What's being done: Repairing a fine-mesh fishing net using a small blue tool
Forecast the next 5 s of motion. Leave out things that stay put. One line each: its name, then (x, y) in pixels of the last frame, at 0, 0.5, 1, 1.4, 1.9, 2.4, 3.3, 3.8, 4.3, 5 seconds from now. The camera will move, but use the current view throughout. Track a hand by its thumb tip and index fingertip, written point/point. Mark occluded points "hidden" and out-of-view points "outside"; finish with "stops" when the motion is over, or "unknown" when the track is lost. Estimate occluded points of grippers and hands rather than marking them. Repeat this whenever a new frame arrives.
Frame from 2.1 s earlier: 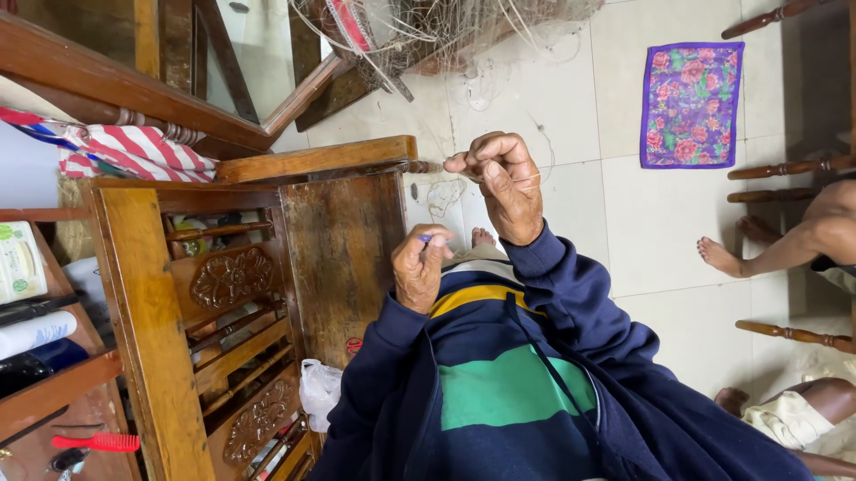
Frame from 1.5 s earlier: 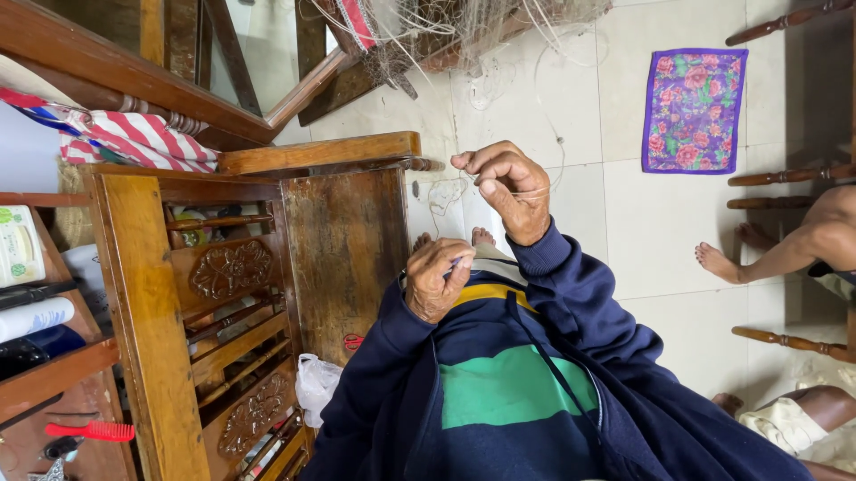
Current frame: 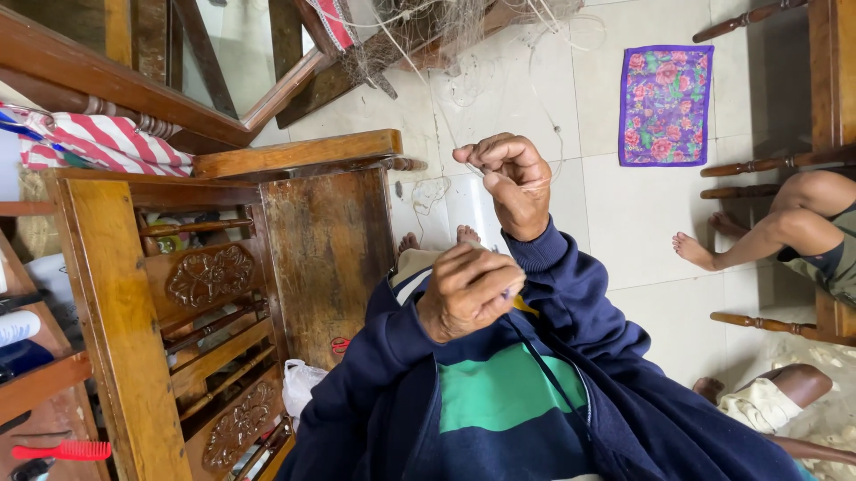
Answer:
small blue netting needle: (506, 293) (545, 288) (536, 286) (526, 288) (531, 299) (519, 289) (447, 240) (432, 250) (353, 181) (483, 195)
fine-mesh fishing net with white edge cord: (435, 29) (439, 24) (442, 26) (438, 22) (449, 19) (460, 8) (474, 13) (466, 6) stops
left hand: (513, 290)/(523, 278) (549, 280)/(557, 277) (540, 276)/(546, 277) (533, 278)/(539, 276) (542, 289)/(546, 292) (533, 283)/(547, 277) (441, 253)/(446, 239) (435, 255)/(435, 227) (347, 173)/(376, 172) (482, 196)/(485, 193)
right hand: (486, 178)/(488, 163) (489, 179)/(491, 175) (493, 173)/(494, 174) (503, 167)/(505, 166) (518, 173)/(536, 157) (542, 168)/(536, 165) (543, 175)/(529, 179) (547, 167)/(534, 169) (540, 173)/(529, 174) (535, 190)/(524, 188)

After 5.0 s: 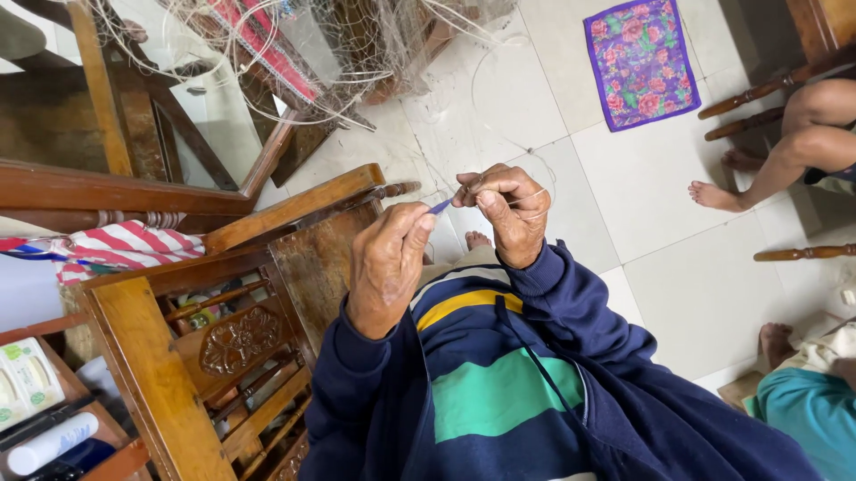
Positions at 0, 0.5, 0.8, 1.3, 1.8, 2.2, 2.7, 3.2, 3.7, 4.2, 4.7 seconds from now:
small blue netting needle: (431, 212) (440, 216) (434, 209) (409, 283) (412, 392) (444, 262) (464, 211) (461, 207) (461, 208) (461, 201) (465, 206)
fine-mesh fishing net with white edge cord: (364, 51) (364, 48) (365, 45) (366, 51) (361, 32) (356, 12) (354, 20) (346, 22) (342, 27) stops
left hand: (429, 214)/(434, 210) (433, 219)/(436, 216) (421, 216)/(424, 212) (397, 282)/(404, 273) (419, 372)/(443, 361) (444, 261)/(441, 260) (447, 208)/(437, 209) (442, 207)/(439, 210) (447, 210)/(441, 207) (449, 201)/(444, 200) (453, 206)/(449, 204)
right hand: (481, 194)/(473, 194) (484, 197)/(477, 199) (486, 197)/(480, 201) (487, 196)/(484, 204) (477, 190)/(474, 201) (485, 184)/(481, 196) (476, 198)/(474, 211) (475, 200)/(474, 212) (476, 201)/(476, 213) (478, 207)/(479, 221) (481, 212)/(481, 224)

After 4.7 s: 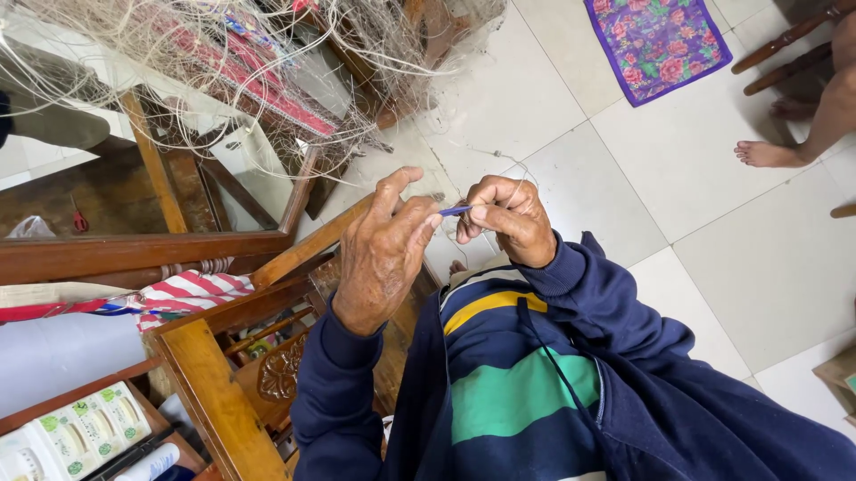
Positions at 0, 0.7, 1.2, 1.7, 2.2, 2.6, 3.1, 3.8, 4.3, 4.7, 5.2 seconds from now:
small blue netting needle: (449, 211) (458, 220) (460, 210) (467, 205) (457, 221) (420, 263) (416, 326) (410, 350) (385, 356) (385, 338) (378, 342)
fine-mesh fishing net with white edge cord: (308, 69) (307, 65) (309, 74) (338, 86) (353, 87) (357, 116) (370, 103) (332, 131) (304, 147) (311, 138) (311, 140)
left hand: (436, 213)/(435, 211) (443, 217)/(452, 216) (457, 225)/(448, 215) (481, 226)/(455, 209) (460, 216)/(459, 211) (422, 264)/(418, 254) (396, 348)/(408, 327) (396, 352)/(421, 342) (378, 361)/(397, 350) (386, 343)/(406, 334) (378, 352)/(399, 341)
right hand: (473, 214)/(476, 225) (478, 229)/(477, 237) (467, 220)/(470, 227) (463, 214)/(468, 214) (460, 220)/(459, 220) (422, 223)/(428, 226) (426, 218)/(428, 230) (409, 250)/(407, 254) (400, 259)/(398, 260) (402, 269)/(400, 274) (396, 288)/(395, 290)

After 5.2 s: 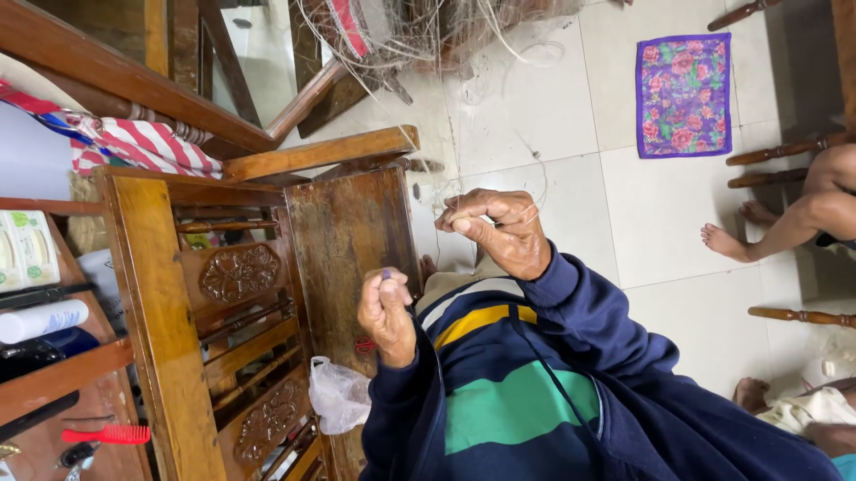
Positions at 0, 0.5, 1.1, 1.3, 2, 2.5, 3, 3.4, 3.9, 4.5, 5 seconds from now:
small blue netting needle: (387, 275) (367, 295) (370, 322) (350, 331) (347, 269) (377, 199) (348, 200) (335, 192) (324, 182) (337, 157) (329, 212)
fine-mesh fishing net with white edge cord: (441, 33) (441, 45) (437, 43) (444, 40) (442, 33) (438, 37) (419, 43) (407, 37) (401, 33) (424, 19) (463, 4)
left hand: (386, 284)/(406, 282) (369, 298)/(396, 296) (374, 326)/(393, 324) (350, 334)/(369, 330) (360, 260)/(378, 258) (402, 198)/(416, 190) (363, 192)/(374, 197) (350, 182)/(360, 188) (338, 170)/(349, 176) (335, 143)/(361, 142) (312, 210)/(347, 193)
right hand: (454, 221)/(448, 225) (456, 223)/(454, 228) (456, 217)/(454, 221) (454, 215)/(456, 220) (443, 206)/(443, 216) (441, 199)/(436, 204) (442, 177)/(430, 172) (468, 162)/(450, 156) (467, 149)/(456, 140) (467, 152)/(459, 145) (477, 141)/(470, 134)

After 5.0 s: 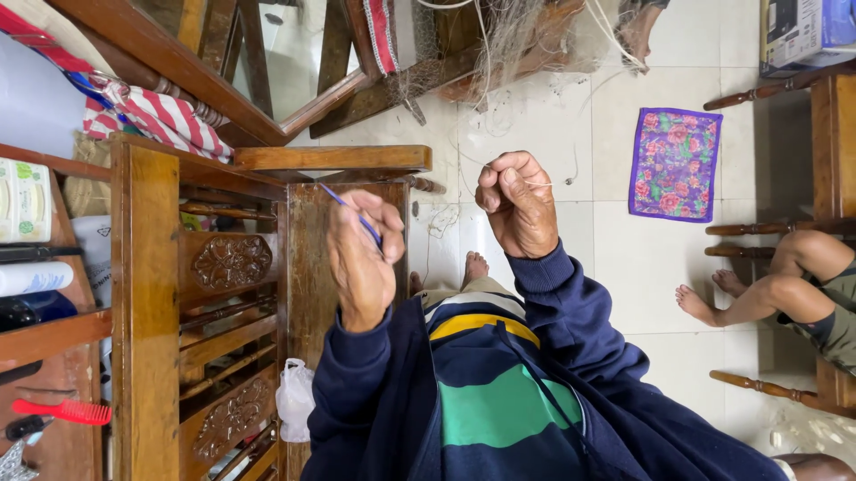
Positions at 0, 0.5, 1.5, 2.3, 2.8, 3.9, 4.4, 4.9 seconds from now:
small blue netting needle: (356, 216) (421, 271) (426, 281) (426, 280) (408, 275) (481, 255) (496, 194) (498, 193)
fine-mesh fishing net with white edge cord: (515, 47) (515, 44) (495, 38) (484, 50) (505, 51) (512, 48) stops
left hand: (341, 211)/(376, 201) (420, 273)/(440, 278) (425, 278)/(444, 286) (427, 278)/(443, 289) (409, 272)/(425, 283) (476, 269)/(487, 258) (489, 209)/(491, 205) (492, 205)/(494, 197)
right hand: (505, 173)/(499, 166) (525, 153)/(517, 149) (486, 135)/(471, 101) (468, 143)/(465, 136) (499, 143)/(497, 141) (531, 165)/(528, 161) (529, 176)/(528, 174) (531, 176)/(528, 173)

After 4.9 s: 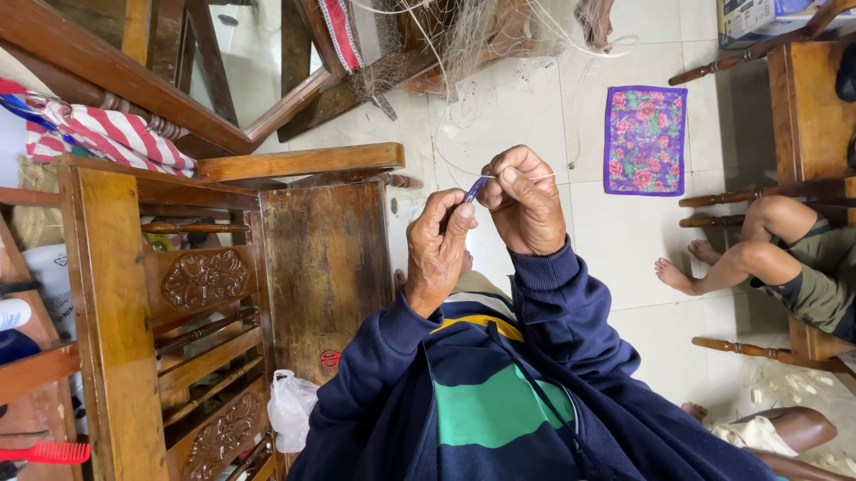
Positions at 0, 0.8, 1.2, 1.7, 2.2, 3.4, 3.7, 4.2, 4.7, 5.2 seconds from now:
small blue netting needle: (471, 194) (470, 192) (476, 188) (472, 191) (474, 196) (484, 194) (497, 184) (451, 213) (516, 285) (401, 278)
left hand: (466, 207)/(468, 198) (464, 203)/(467, 194) (467, 200)/(470, 191) (465, 204)/(467, 196) (469, 206)/(470, 197) (483, 213)/(462, 182) (485, 204)/(479, 179) (438, 221)/(448, 212) (485, 262)/(504, 266) (400, 279)/(418, 274)
right hand: (502, 174)/(500, 172) (504, 179)/(499, 177) (503, 181)/(498, 179) (505, 180)/(501, 177) (506, 182)/(501, 179) (496, 189)/(496, 192) (487, 193)/(487, 196) (477, 196)/(477, 198) (473, 202)/(473, 207) (476, 202)/(474, 210)

